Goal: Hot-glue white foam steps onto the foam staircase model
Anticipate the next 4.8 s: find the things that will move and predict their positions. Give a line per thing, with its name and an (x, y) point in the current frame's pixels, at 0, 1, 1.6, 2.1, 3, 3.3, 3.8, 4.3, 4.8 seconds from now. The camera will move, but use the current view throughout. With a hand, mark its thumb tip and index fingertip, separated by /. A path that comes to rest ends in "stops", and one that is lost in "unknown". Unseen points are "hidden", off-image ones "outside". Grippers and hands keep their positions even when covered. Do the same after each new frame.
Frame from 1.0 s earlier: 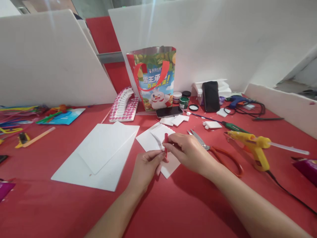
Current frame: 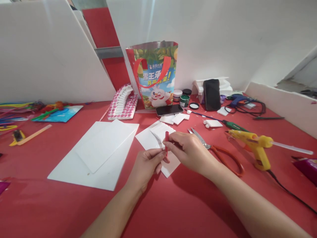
thin red stick: (167, 145) (187, 139) (192, 152) (184, 142) (189, 149) (187, 149) (188, 151) (212, 154) (202, 147)
scissors with yellow and red handles: (209, 147) (209, 147) (208, 149) (251, 159) (209, 182) (206, 180) (207, 181) (236, 181) (232, 155)
left hand: (168, 149)/(168, 161) (181, 151)/(181, 163) (185, 162)/(182, 174) (180, 155)/(179, 168) (183, 162)/(182, 174) (183, 161)/(179, 173) (184, 162)/(182, 174) (205, 158)/(203, 174) (199, 146)/(205, 156)
right hand: (167, 142)/(175, 150) (197, 141)/(205, 152) (218, 161)/(216, 155) (254, 172)/(233, 159) (203, 197)/(203, 186) (200, 194)/(201, 185) (198, 195)/(205, 190) (220, 186)/(234, 194) (213, 155)/(237, 167)

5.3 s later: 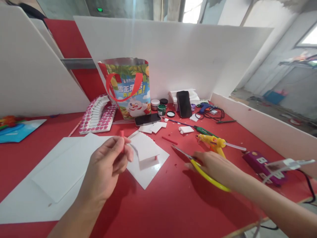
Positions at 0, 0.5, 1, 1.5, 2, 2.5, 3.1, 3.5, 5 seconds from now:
thin red stick: (122, 136) (123, 149) (133, 155) (144, 159) (134, 155) (134, 155) (134, 167) (141, 164) (142, 152)
scissors with yellow and red handles: (193, 161) (180, 149) (167, 139) (167, 139) (167, 139) (167, 139) (167, 139) (167, 139) (178, 149)
left hand: (129, 140)/(130, 146) (123, 143)/(128, 147) (133, 156)/(141, 154) (146, 163)/(149, 162) (135, 154)/(137, 153) (139, 157)/(138, 160) (139, 170)/(136, 172) (144, 167)/(144, 168) (144, 149)/(146, 150)
right hand: (188, 161)/(198, 167) (184, 153)/(186, 153) (142, 153)/(137, 146) (144, 160)/(145, 160) (146, 155)/(146, 152) (141, 159)/(141, 166) (160, 138)/(158, 140) (161, 139)/(158, 141) (187, 160)/(187, 155)

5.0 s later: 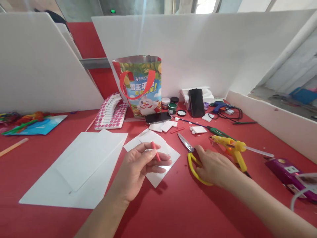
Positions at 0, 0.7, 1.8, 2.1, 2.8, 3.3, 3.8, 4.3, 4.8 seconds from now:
thin red stick: (156, 151) (149, 149) (149, 150) (150, 150) (153, 153) (152, 153) (170, 157) (188, 162) (157, 178)
scissors with yellow and red handles: (192, 151) (176, 144) (172, 155) (170, 157) (171, 160) (171, 161) (189, 182) (216, 170) (187, 146)
left hand: (158, 149)/(159, 149) (150, 148)/(150, 150) (147, 150)/(151, 153) (150, 151)/(155, 159) (153, 155)/(159, 163) (151, 154)/(156, 163) (168, 162)/(171, 173) (197, 161)/(192, 174) (160, 175)/(160, 181)
right hand: (200, 163)/(199, 157) (164, 156)/(173, 141) (167, 180)/(170, 148) (163, 188)/(166, 152) (163, 192)/(164, 156) (161, 191)/(164, 158) (178, 201)/(185, 185) (201, 177)/(206, 179) (190, 150)/(194, 148)

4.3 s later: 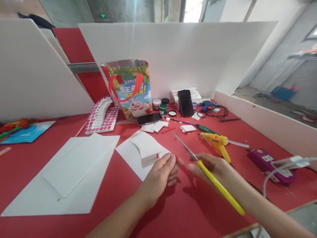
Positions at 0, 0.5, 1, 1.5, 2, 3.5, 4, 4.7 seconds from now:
thin red stick: (174, 157) (146, 175) (140, 165) (142, 160) (143, 160) (152, 163) (149, 161) hidden
scissors with yellow and red handles: (199, 162) (176, 144) (178, 142) (178, 142) (178, 142) (177, 145) (184, 151) (168, 171)
left hand: (181, 155)/(178, 168) (149, 172)/(149, 178) (143, 166)/(145, 166) (145, 161)/(146, 163) (146, 161)/(146, 164) (152, 160)/(157, 160) (150, 162)/(151, 163) (147, 166)/(150, 162)
right hand: (187, 170)/(193, 172) (179, 147)/(183, 145) (156, 140)/(152, 137) (149, 156)/(147, 150) (150, 154)/(147, 152) (184, 152)/(185, 147) (183, 164)/(186, 151) (169, 199)/(166, 163)

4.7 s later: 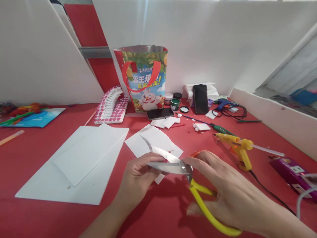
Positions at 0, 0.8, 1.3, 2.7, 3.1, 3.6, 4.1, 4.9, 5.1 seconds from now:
thin red stick: hidden hidden hidden (146, 149) (140, 143) (141, 142) (142, 147) (154, 158) (155, 157)
scissors with yellow and red handles: (189, 175) (187, 176) (185, 177) (193, 148) (200, 166) stops
left hand: (162, 165)/(168, 162) (159, 162)/(165, 166) (161, 161)/(165, 169) (149, 148)/(147, 149) (139, 142)/(139, 143) (143, 143)/(141, 144) (145, 147)/(141, 148) (157, 160)/(155, 160) (160, 158)/(157, 160)
right hand: (186, 205)/(183, 164) (181, 201)/(180, 164) (183, 190)/(179, 165) (194, 147)/(199, 149) (150, 124)/(150, 128) (150, 125)/(151, 129) (185, 127)/(184, 131) (166, 154)/(164, 139) (166, 154)/(164, 140)

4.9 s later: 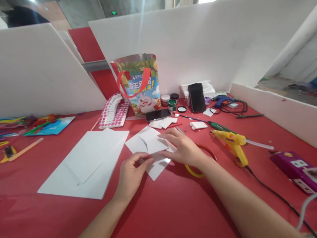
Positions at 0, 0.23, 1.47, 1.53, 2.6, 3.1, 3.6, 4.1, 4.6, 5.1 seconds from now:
thin red stick: (149, 157) (150, 155) (150, 155) (149, 155) (151, 161) (141, 137) (136, 144) (133, 140) (139, 142) (139, 142)
yellow hot glue gun: (233, 141) (233, 141) (233, 141) (233, 141) (233, 141) (233, 141) (231, 138) (179, 135) (177, 141) (176, 141)
left hand: (152, 158)/(150, 158) (154, 156)/(152, 159) (154, 156)/(153, 159) (154, 156)/(153, 158) (153, 163)/(152, 164) (138, 142)/(136, 139) (135, 145)/(135, 142) (132, 140)/(131, 139) (138, 142)/(138, 141) (139, 143)/(139, 141)

